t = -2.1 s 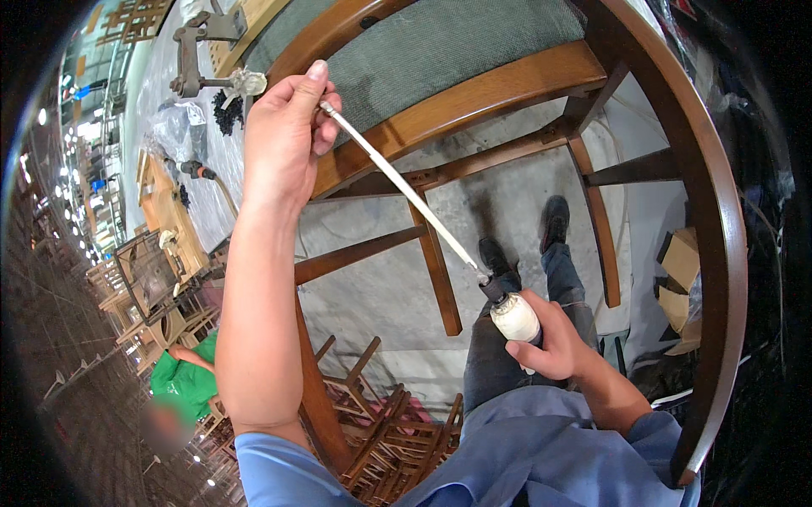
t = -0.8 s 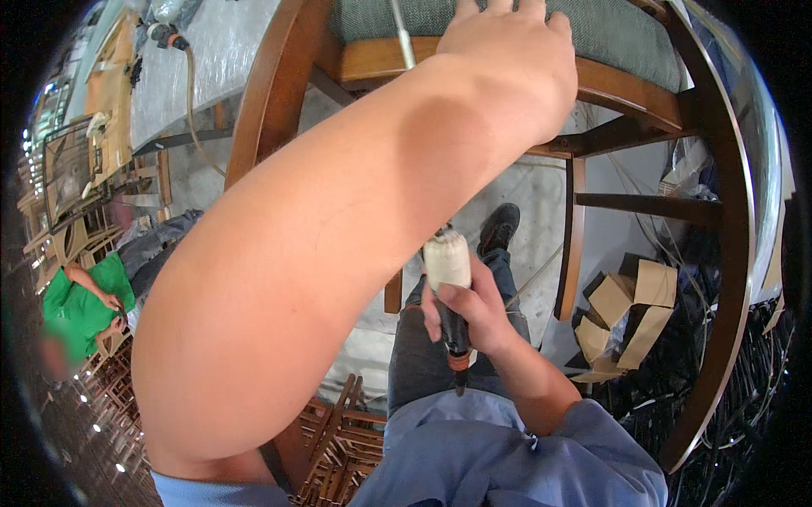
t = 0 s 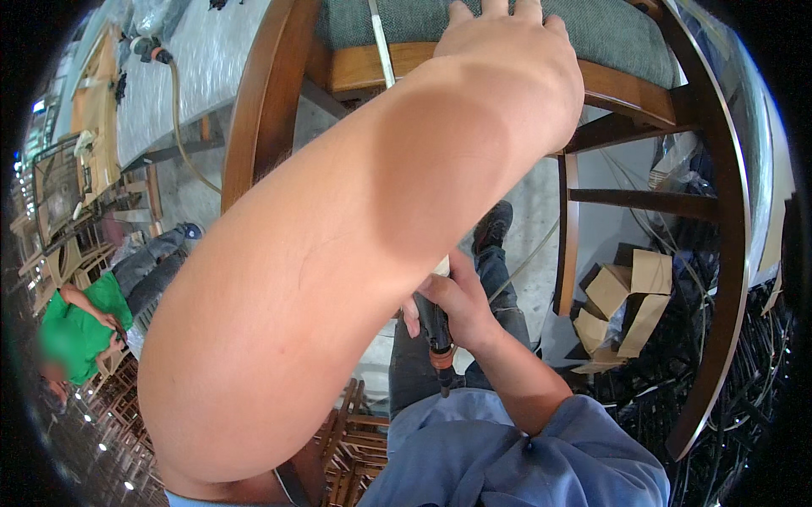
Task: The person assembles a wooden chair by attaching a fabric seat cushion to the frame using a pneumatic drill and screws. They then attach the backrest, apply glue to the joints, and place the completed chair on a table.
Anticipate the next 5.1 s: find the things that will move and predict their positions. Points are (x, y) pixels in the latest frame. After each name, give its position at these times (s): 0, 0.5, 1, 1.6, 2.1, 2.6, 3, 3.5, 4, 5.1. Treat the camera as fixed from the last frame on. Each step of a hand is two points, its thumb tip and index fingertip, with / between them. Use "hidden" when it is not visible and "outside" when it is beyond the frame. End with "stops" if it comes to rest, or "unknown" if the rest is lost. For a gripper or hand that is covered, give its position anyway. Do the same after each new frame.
pneumatic screwdriver with long bit: (436, 276) (413, 309) (415, 312) (470, 236) (425, 272) (405, 296) (498, 282) (666, 323) (654, 7) hidden
left hand: (553, 63)/(546, 4) (559, 79)/(544, 14) (555, 105)/(549, 21) (560, 106)/(545, 24) (558, 110)/(546, 23) (553, 111)/(545, 23) (535, 120)/(535, 30) (507, 122)/(505, 33) outside unknown
right hand: (412, 280)/(399, 248) (386, 279)/(375, 248) (388, 284)/(376, 252) (452, 269)/(439, 240) (398, 284)/(384, 255) (382, 268)/(371, 246) (482, 295)/(468, 278) (644, 328)/(652, 317) (638, 20)/(649, 31) unknown

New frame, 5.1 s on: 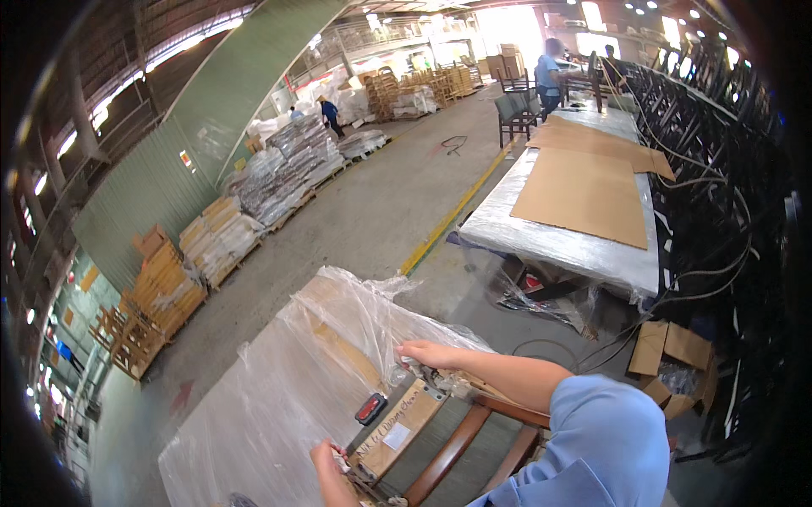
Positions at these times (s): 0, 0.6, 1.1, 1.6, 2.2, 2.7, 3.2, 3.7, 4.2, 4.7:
wooden chair with green padded backrest: (488, 463) (488, 463) (469, 473) (472, 485) outside outside outside outside outside outside
left hand: (325, 438)/(331, 446) (297, 459)/(306, 449) outside outside outside unknown
right hand: (394, 348)/(393, 357) (426, 345)/(423, 346) (488, 415)/(490, 401) (503, 420)/(501, 420) (594, 472)/(594, 469) outside outside outside outside outside

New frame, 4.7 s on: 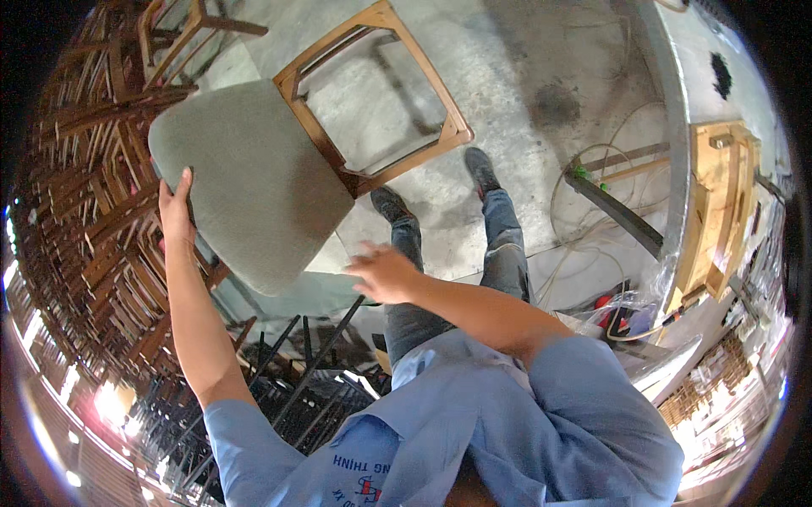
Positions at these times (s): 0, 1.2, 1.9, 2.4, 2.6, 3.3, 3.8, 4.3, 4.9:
wooden chair with green padded backrest: (311, 142) (300, 164) (303, 151) (302, 151) (301, 151) (302, 149) (303, 150) (311, 144) (333, 170)
left hand: (187, 168)/(181, 166) (144, 184)/(133, 195) (151, 183)/(144, 194) (151, 185)/(136, 201) (150, 187)/(140, 200) (149, 185)/(140, 199) (148, 187)/(137, 200) (175, 182)/(160, 197) (216, 210)/(202, 195)
right hand: (361, 294)/(352, 265) (506, 288)/(526, 281) (508, 290)/(526, 277) (506, 291)/(527, 279) (507, 290)/(527, 278) (508, 291)/(527, 278) (509, 292)/(528, 280) (522, 220)/(534, 212) (449, 190)/(457, 183)

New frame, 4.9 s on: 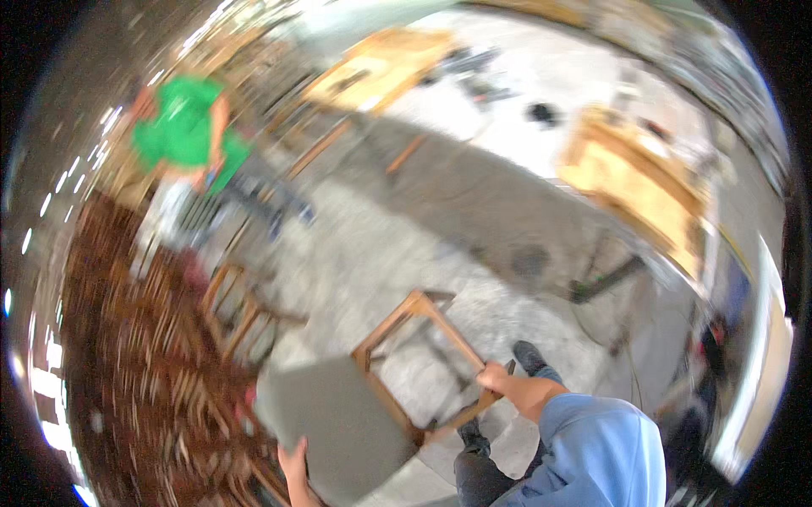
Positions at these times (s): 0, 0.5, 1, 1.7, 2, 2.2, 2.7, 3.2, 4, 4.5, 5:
wooden chair with green padded backrest: (384, 399) (603, 467) hidden hidden hidden hidden hidden hidden hidden hidden hidden
left hand: (305, 440)/(291, 433) (395, 386)/(366, 350) (694, 376)/(692, 319) (718, 264)/(696, 229) (755, 268)/(742, 252) (775, 283)/(767, 265) unknown
right hand: (479, 376)/(484, 369) (594, 450)/(599, 445) outside unknown

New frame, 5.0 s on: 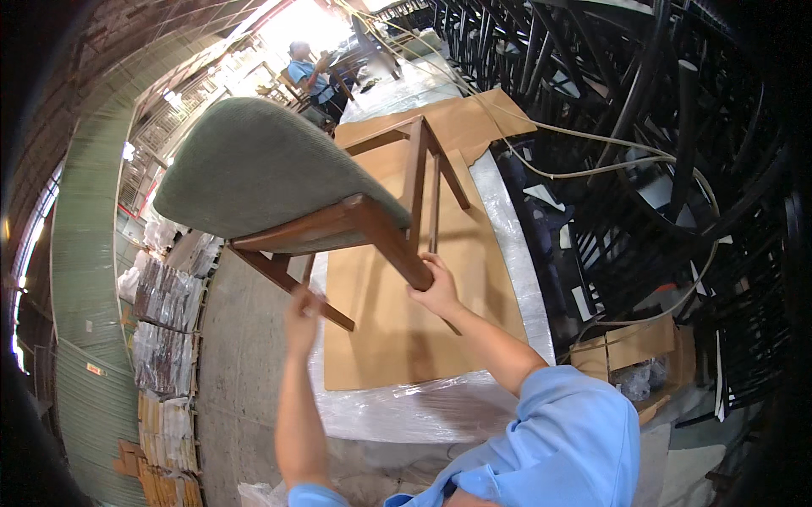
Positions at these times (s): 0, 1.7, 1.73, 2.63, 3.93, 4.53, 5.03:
wooden chair with green padded backrest: (355, 209) (340, 92) stops
left hand: (317, 299)/(313, 288) (492, 418)/(480, 405) (496, 426)/(484, 414) outside unknown
right hand: (411, 288)/(416, 266) (474, 379)/(471, 350) (474, 379)/(470, 350) unknown

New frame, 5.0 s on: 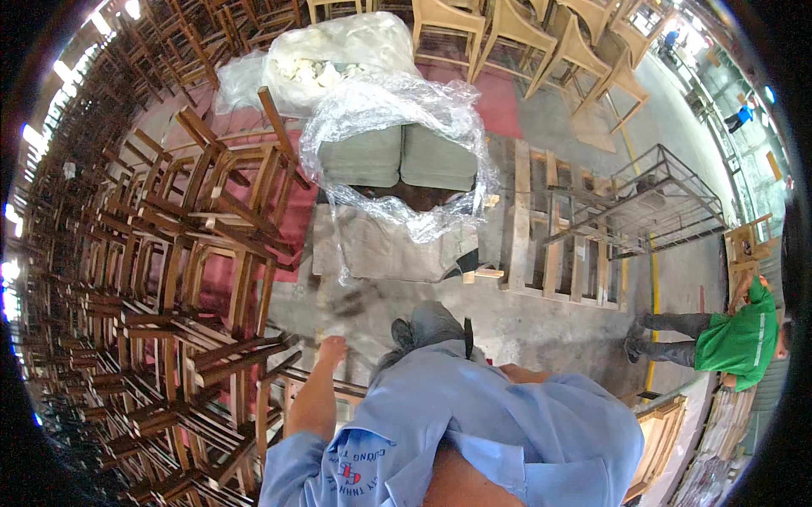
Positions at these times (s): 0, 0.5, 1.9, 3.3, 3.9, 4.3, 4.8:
loose green fabric cushion: hidden hidden (434, 255) outside (645, 477) stops
left hand: (346, 339)/(349, 340) (330, 352)/(336, 355) (391, 284)/(405, 249) (662, 502)/(672, 490) (672, 429)/(671, 420) (662, 439)/(650, 437) (663, 431)/(649, 429)
right hand: (490, 361)/(491, 368) (442, 239)/(439, 244) (462, 272)/(455, 274) outside (632, 494)/(628, 488) stops

